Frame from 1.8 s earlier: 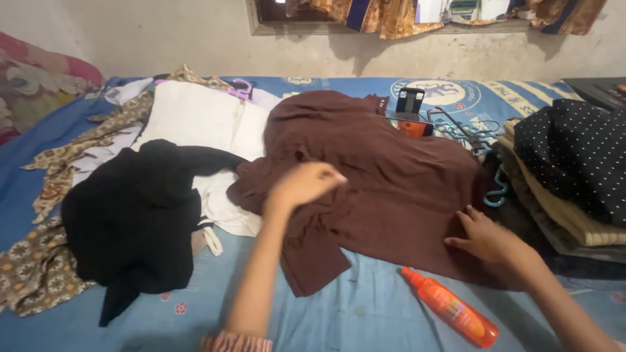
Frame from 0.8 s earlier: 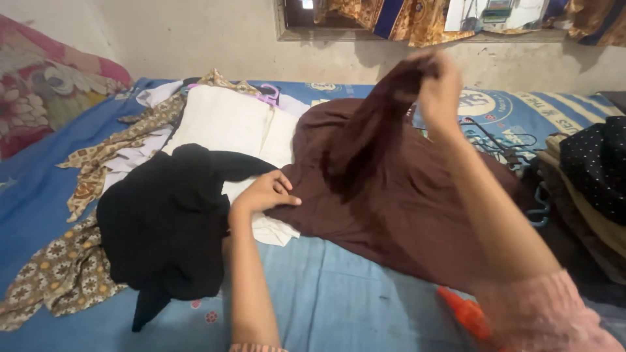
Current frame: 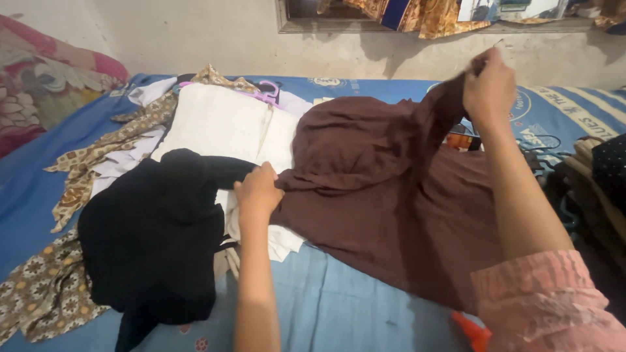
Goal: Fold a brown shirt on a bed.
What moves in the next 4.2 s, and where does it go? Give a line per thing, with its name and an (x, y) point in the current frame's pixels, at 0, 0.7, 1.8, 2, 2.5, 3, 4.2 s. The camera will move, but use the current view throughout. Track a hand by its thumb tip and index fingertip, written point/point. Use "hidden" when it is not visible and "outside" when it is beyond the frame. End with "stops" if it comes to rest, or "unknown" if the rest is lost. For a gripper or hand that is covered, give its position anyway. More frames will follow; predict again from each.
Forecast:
brown long-sleeved shirt: (401, 194) (405, 197) (407, 204) (406, 205) (412, 211) (409, 209) (414, 210)
left hand: (280, 188)/(273, 179) (276, 180)/(275, 172) (284, 168)/(279, 182) (283, 175)/(277, 178) (277, 205)/(277, 190) (260, 218)/(263, 207) (273, 208)/(266, 212)
right hand: (466, 69)/(472, 59) (502, 61)/(505, 42) (579, 52)/(544, 51) (601, 55)/(575, 68) (556, 76)/(549, 78) (605, 99)/(574, 105) (540, 47)/(535, 56)

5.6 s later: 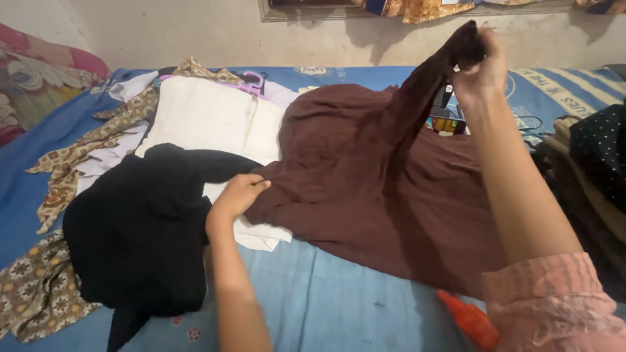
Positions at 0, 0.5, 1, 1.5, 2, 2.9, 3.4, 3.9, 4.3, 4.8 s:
left hand: (268, 183)/(266, 186) (296, 174)/(309, 189) (288, 172)/(295, 187) (348, 179)/(348, 178) (393, 247)/(404, 211) (393, 206)/(392, 186) (377, 189)/(364, 185) (382, 213)/(379, 200) (378, 241)/(379, 233) (313, 208)/(316, 201)
right hand: (483, 29)/(477, 34) (482, 25)/(474, 31) (560, 206)/(565, 204) (523, 235)/(519, 219) (530, 260)/(513, 239) (470, 228)/(458, 211) (479, 218)/(500, 221) (476, 228)/(485, 210) (489, 271)/(475, 252) (524, 260)/(517, 251)

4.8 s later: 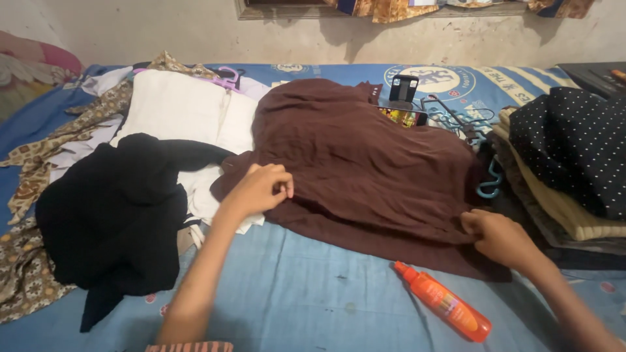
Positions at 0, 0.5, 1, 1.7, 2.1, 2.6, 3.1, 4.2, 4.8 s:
left hand: (285, 196)/(287, 190) (242, 205)/(235, 204) (234, 181)/(228, 191) (222, 184)/(223, 186) (232, 205)/(230, 193) (225, 196)/(220, 193) (225, 190)/(220, 194) (225, 193)/(210, 185) (300, 231)/(306, 214)
right hand: (481, 240)/(475, 232) (472, 265)/(461, 244) (273, 241)/(271, 220) (273, 227)/(268, 222) (262, 228)/(272, 214) (267, 237)/(267, 227) (298, 222)/(299, 216) (301, 232)/(303, 226) (441, 254)/(428, 251)

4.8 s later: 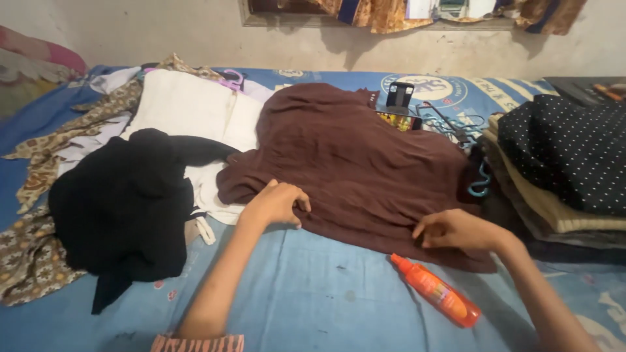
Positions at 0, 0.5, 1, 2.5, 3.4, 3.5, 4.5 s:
orange spray bottle: (437, 291) (437, 291) (437, 291) (428, 291) (380, 332) stops
left hand: (298, 228)/(304, 212) (299, 212)/(299, 211) (291, 239)/(293, 234) (362, 263)/(389, 249) (352, 230)/(356, 200) (352, 229)/(356, 199) (266, 157)/(255, 161)
right hand: (431, 248)/(420, 245) (422, 249)/(424, 242) (428, 265)/(427, 258) (430, 298)/(436, 276) (424, 217)/(431, 208) (427, 216)/(432, 209) (374, 238)/(365, 204)

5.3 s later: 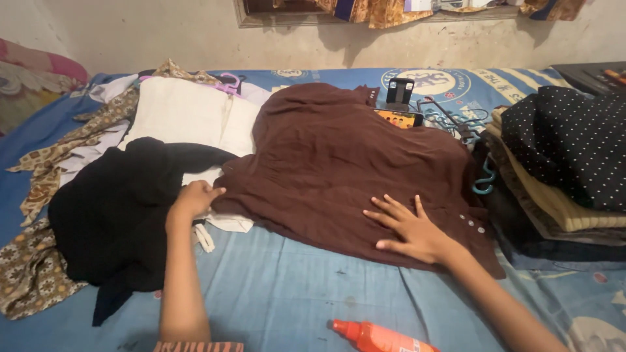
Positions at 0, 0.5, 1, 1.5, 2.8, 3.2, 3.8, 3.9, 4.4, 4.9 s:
brown long-sleeved shirt: (362, 179) (358, 178) (359, 180) (358, 181) (360, 180) (358, 180) (357, 190) (355, 192) (357, 189) (361, 188)
left hand: (226, 191)/(212, 199) (309, 194)/(301, 189) (308, 201)/(302, 194) (305, 191)/(299, 188) (267, 227)/(314, 217) (278, 151)/(290, 149) (265, 109)/(256, 116) (265, 112)/(257, 114) (272, 98)/(269, 105) (279, 96)/(279, 93)
right hand: (379, 244)/(370, 210) (412, 213)/(428, 208) (431, 218)/(445, 221) (428, 209)/(448, 199) (460, 274)/(420, 234) (447, 214)/(427, 192) (430, 134)/(430, 127) (436, 133)/(440, 126) (463, 102)/(472, 104) (458, 116)/(471, 107)

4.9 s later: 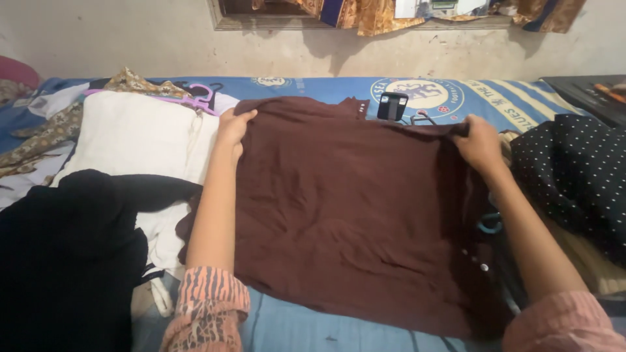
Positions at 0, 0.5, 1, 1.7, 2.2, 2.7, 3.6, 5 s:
brown long-sleeved shirt: (347, 215) (350, 223) (354, 213) (352, 212) (352, 209) (350, 221) (335, 237) (333, 233)
left hand: (255, 114)/(256, 109) (311, 131)/(319, 106) (325, 128)/(326, 121) (376, 141)/(396, 125) (330, 114)/(335, 108) (316, 133)/(327, 132) (308, 235)/(321, 223) (242, 174)/(242, 157)
right hand: (451, 137)/(465, 128) (474, 130)/(470, 123) (480, 134)/(475, 133) (500, 124)/(491, 120) (489, 135)/(491, 134) (482, 201)/(472, 186) (484, 286)/(464, 245) (320, 122)/(312, 123)

